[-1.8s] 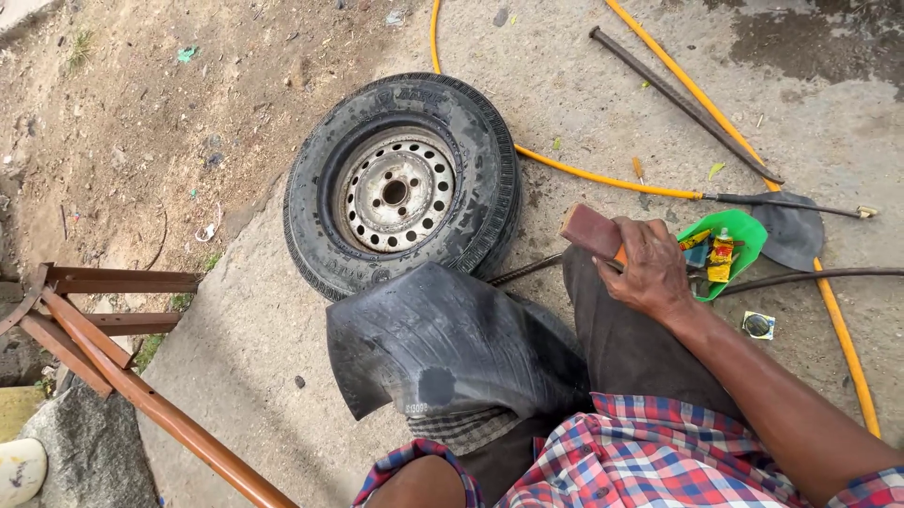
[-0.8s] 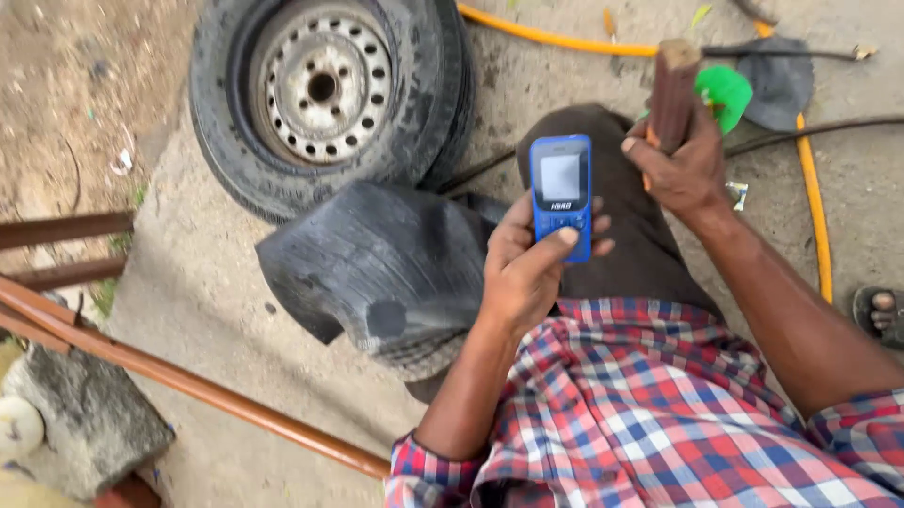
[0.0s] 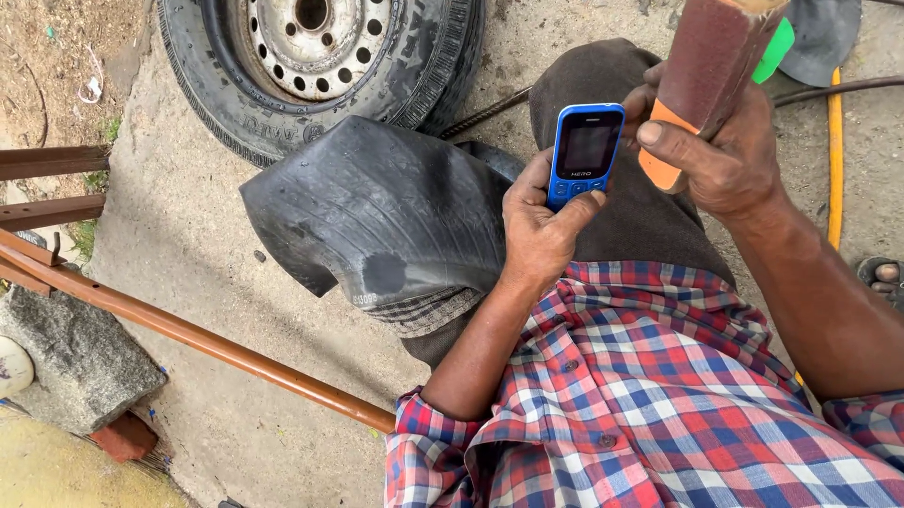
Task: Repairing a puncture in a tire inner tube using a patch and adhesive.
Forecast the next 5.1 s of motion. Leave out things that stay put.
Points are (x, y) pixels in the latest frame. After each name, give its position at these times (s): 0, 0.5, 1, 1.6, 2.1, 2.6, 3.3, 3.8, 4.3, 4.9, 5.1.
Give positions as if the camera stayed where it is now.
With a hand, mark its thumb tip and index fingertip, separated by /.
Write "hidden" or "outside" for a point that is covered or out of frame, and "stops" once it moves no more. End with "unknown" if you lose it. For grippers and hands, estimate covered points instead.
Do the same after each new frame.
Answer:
maroon and orange sanding block: (706, 78) (706, 72) (632, 84) (559, 95) (416, 242) (353, 242) (408, 256) (361, 225) (398, 189) (409, 250) (375, 183)
blue keypad mobile phone: (585, 155) (621, 144) (679, 83) hidden hidden hidden hidden hidden hidden hidden hidden
black rubber inner tube: (381, 214) (381, 214) (381, 214) (281, 297) (297, 282) (299, 276) (312, 268) (303, 278) (307, 270) (316, 268) (302, 279)
left hand: (599, 193)/(592, 153) (612, 208)/(585, 143) (382, 370)/(383, 368) (401, 317)/(388, 290) (420, 289)/(406, 271) (427, 277)/(421, 269) (423, 282)/(417, 275) (430, 277)/(425, 271) stops
right hand: (645, 132)/(651, 87) (665, 94)/(683, 74) (721, 63)/(734, 61) (528, 122)/(526, 99) (436, 273)/(403, 212) (399, 264)/(348, 244) (430, 281)/(388, 256) (399, 238)/(353, 218) (419, 215)/(389, 196) (433, 275)/(393, 251) (391, 222)/(365, 201)

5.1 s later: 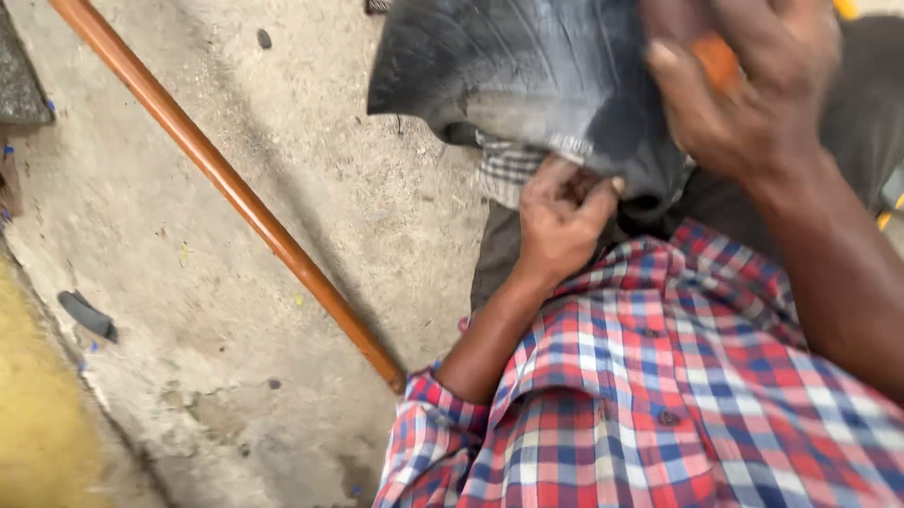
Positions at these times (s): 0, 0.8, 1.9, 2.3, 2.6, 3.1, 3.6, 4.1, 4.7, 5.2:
maroon and orange sanding block: (688, 31) (675, 50) (606, 104) (624, 117) (670, 146) (636, 134) (619, 62) (696, 51) (620, 99) (658, 59)
black rubber inner tube: (537, 78) (525, 87) (517, 91) (526, 86) (561, 78) (547, 85) (517, 91) (532, 94) (513, 95) (527, 104)
left hand: (614, 187)/(611, 179) (611, 193)/(605, 185) (598, 182)/(599, 182) (605, 182)/(603, 178) (618, 184)/(612, 183) (614, 190)/(603, 191) (616, 191)/(611, 185) (610, 198)/(598, 194) (608, 204)/(608, 192) (610, 210)/(610, 197)
right hand: (639, 94)/(656, 44) (646, 109)/(670, 39) (615, 172)/(613, 114) (624, 182)/(625, 126) (635, 188)/(651, 133) (623, 186)/(636, 128) (622, 110)/(632, 56) (620, 123)/(633, 79) (622, 163)/(639, 100) (631, 113)/(645, 49)

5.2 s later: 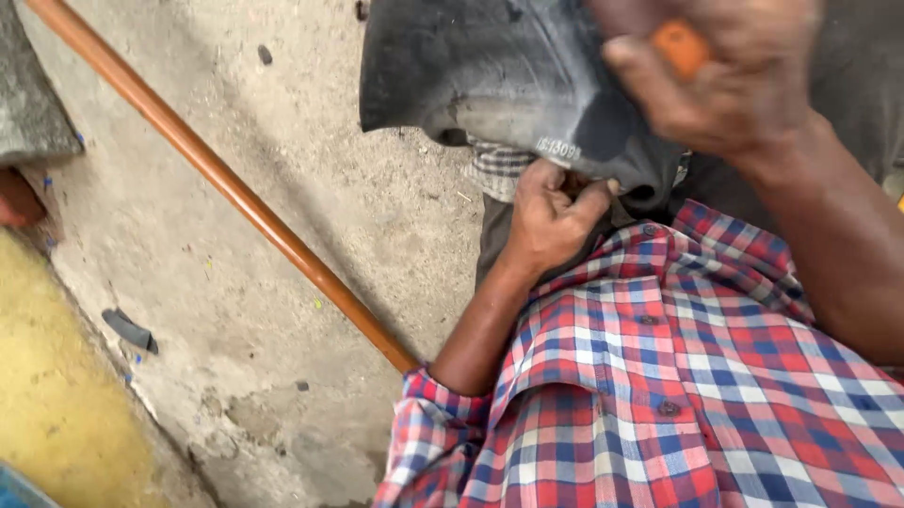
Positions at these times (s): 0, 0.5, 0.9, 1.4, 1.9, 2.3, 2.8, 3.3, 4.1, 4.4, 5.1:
maroon and orange sanding block: (647, 23) (663, 89) (667, 123) (622, 73) (613, 38) (626, 35) (750, 44) (698, 141) (682, 139) (705, 38) (674, 131)
black rubber inner tube: (516, 82) (533, 67) (544, 67) (515, 78) (523, 79) (532, 73) (562, 66) (569, 65) (556, 71) (544, 79) (525, 90)
left hand: (608, 187)/(608, 174) (611, 184)/(610, 174) (609, 185)/(614, 172) (604, 185)/(611, 170) (615, 183)/(618, 182) (621, 184)/(626, 176) (633, 185)/(640, 179) (627, 184)/(639, 172) (621, 186)/(630, 179) (622, 193)/(629, 184) (617, 193)/(620, 192)
right hand: (623, 84)/(632, 14) (661, 118)/(672, 50) (645, 147)/(659, 86) (622, 133)/(629, 65) (627, 86)/(641, 20) (648, 95)/(665, 27) (693, 108)/(735, 48) (705, 152)/(737, 87) (697, 156)/(724, 87) (673, 107)/(689, 38) unknown

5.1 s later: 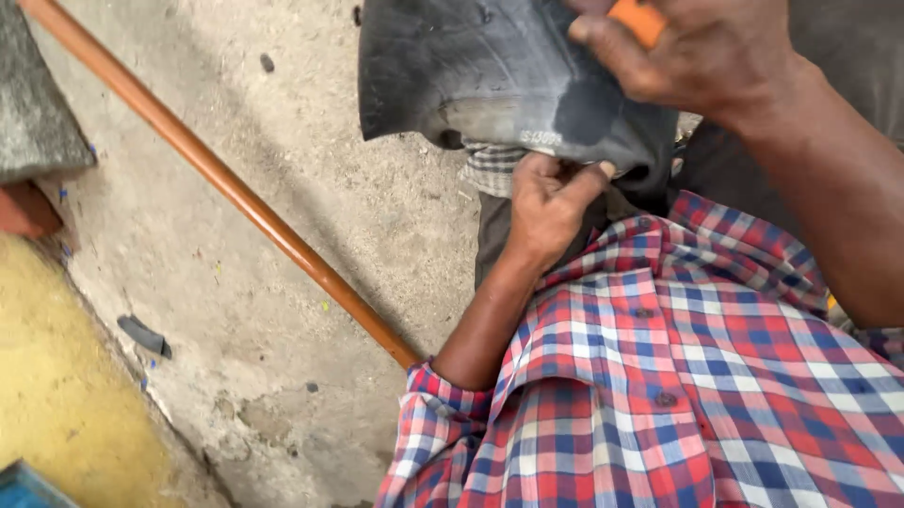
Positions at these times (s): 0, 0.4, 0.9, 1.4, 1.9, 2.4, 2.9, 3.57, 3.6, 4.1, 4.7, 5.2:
maroon and orange sanding block: (660, 114) (647, 164) (649, 128) (561, 66) (591, 41) (631, 91) (590, 110) (680, 46) (641, 88) (585, 65) (683, 35) (675, 46)
black rubber inner tube: (511, 82) (529, 74) (536, 86) (486, 90) (482, 87) (503, 84) (503, 80) (517, 81) (522, 73) (502, 75) (521, 68) (502, 85)
left hand: (608, 179)/(611, 178) (612, 179)/(612, 173) (615, 179)/(615, 179) (606, 173)/(599, 176) (602, 172)/(593, 175) (595, 172)/(587, 167) (598, 170)/(589, 163) (610, 171)/(595, 170) (608, 170)/(596, 168) (604, 172)/(602, 156) (616, 178)/(613, 161) (588, 177)/(582, 147)

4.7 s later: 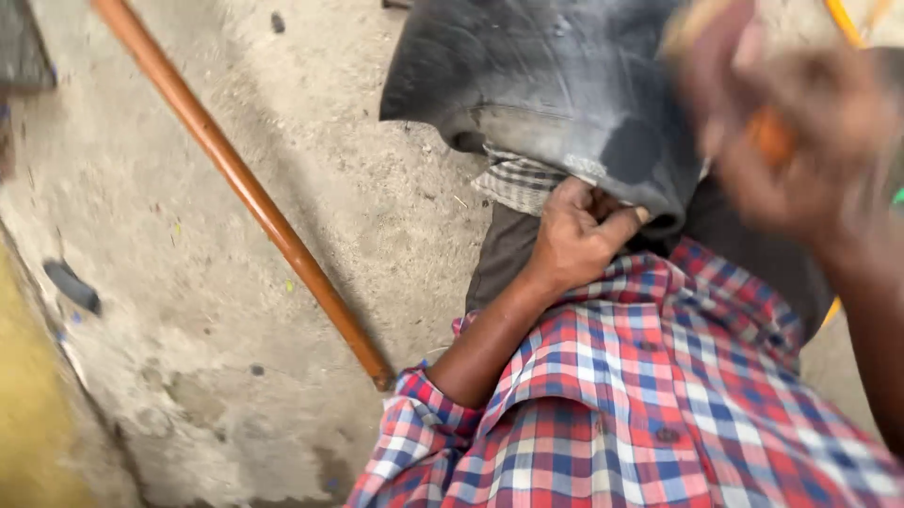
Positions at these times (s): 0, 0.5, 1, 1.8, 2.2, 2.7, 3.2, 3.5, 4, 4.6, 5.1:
maroon and orange sanding block: (723, 73) (718, 84) (651, 103) (636, 73) (618, 82) (680, 55) (753, 90) (692, 59) (791, 113) (697, 91) (792, 62)
black rubber inner tube: (551, 87) (537, 106) (539, 95) (525, 102) (520, 115) (545, 115) (555, 103) (555, 109) (593, 95) (575, 100) (589, 102)
left hand: (639, 206)/(636, 189) (617, 206)/(613, 175) (627, 199)/(631, 192) (633, 198)/(630, 203) (631, 200)/(635, 194) (635, 210)/(637, 204) (643, 209)/(648, 198) (645, 205)/(652, 192) (655, 206)/(664, 186) (658, 201)/(665, 195) (664, 210)/(667, 206)
right hand: (668, 149)/(678, 85) (718, 115)/(744, 32) (645, 159)/(656, 95) (644, 133)/(654, 66) (633, 133)/(641, 71) (639, 125)/(649, 65) (730, 148)/(760, 81) (672, 107)/(703, 48) (697, 195)/(746, 137) (684, 134)/(717, 74) (675, 121)/(696, 72)

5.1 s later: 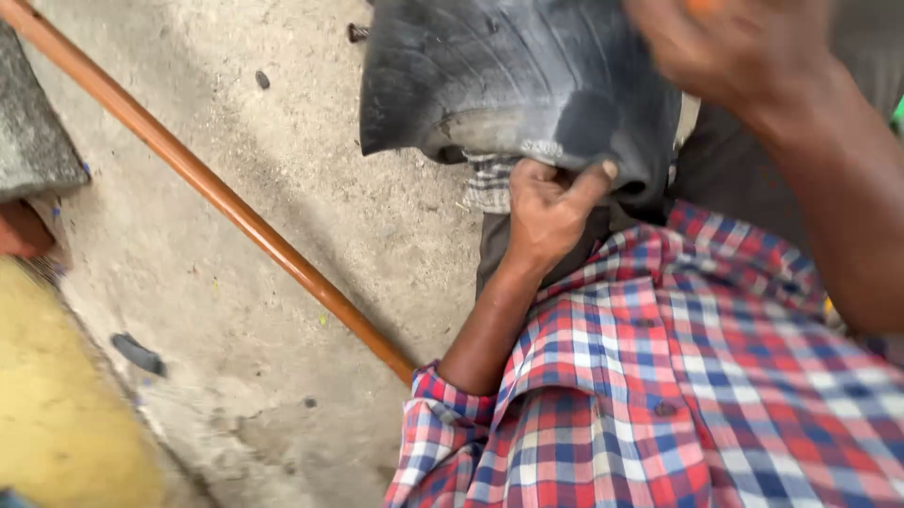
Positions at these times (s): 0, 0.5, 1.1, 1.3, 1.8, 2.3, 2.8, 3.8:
maroon and orange sanding block: (695, 6) (664, 161) (574, 35) (622, 147) (535, 83) (572, 148) (574, 53) (899, 162)
black rubber inner tube: (520, 85) (553, 87) (489, 95) (517, 88) (456, 103) (494, 96) (482, 95) (528, 96)
left hand: (614, 175)/(617, 170) (625, 205)/(628, 184) (599, 181)/(597, 163) (600, 190)/(599, 169) (584, 184)/(582, 167) (575, 189)/(572, 172) (582, 187)/(577, 174) (431, 199)/(448, 185)
right hand: (602, 86)/(606, 35) (624, 84)/(628, 23) (628, 194)/(622, 147) (628, 192)/(614, 136) (557, 126)/(541, 79) (581, 192)/(565, 134) (575, 104)/(571, 46) (896, 153)/outside

